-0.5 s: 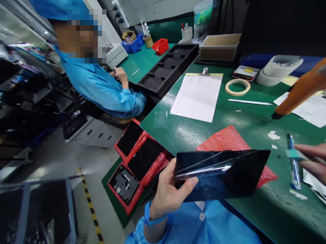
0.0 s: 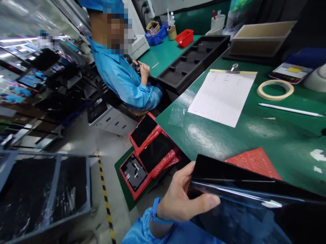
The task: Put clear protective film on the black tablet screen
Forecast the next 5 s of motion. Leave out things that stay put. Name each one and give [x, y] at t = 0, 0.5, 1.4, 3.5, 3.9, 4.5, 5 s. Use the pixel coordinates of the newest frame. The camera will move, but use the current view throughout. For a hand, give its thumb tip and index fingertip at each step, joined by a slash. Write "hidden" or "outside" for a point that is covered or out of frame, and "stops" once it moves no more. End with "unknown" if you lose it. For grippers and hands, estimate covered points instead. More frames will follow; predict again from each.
black tablet with clear film: [262, 207] [294, 231] [304, 241] [259, 200] [252, 206] [240, 197] [235, 193]
small white pull tab: [271, 203] [273, 207] [271, 225] [241, 160] [231, 162] hidden hidden
left hand: [231, 219]/[218, 167] [223, 202]/[216, 176] [226, 208]/[207, 178] [210, 178]/[208, 155] [207, 160]/[210, 157] [218, 157]/[223, 157] [217, 155]/[223, 156]

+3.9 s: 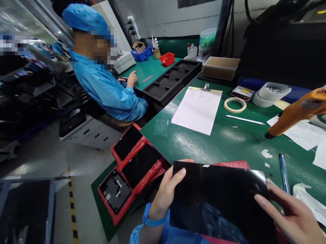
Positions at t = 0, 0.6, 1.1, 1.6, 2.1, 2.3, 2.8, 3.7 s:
black tablet with clear film: [222, 201] [213, 196] [210, 193] [211, 191] [212, 193] [213, 193] [212, 192] [214, 197]
small white pull tab: [206, 165] hidden hidden hidden hidden hidden [265, 154] [271, 159]
left hand: [185, 166]/[190, 163] [196, 161]/[200, 161] [194, 160]/[201, 161] [196, 160]/[201, 161] [197, 160]/[202, 161] [197, 160]/[201, 161] [195, 160]/[200, 161] [193, 160]/[196, 159]

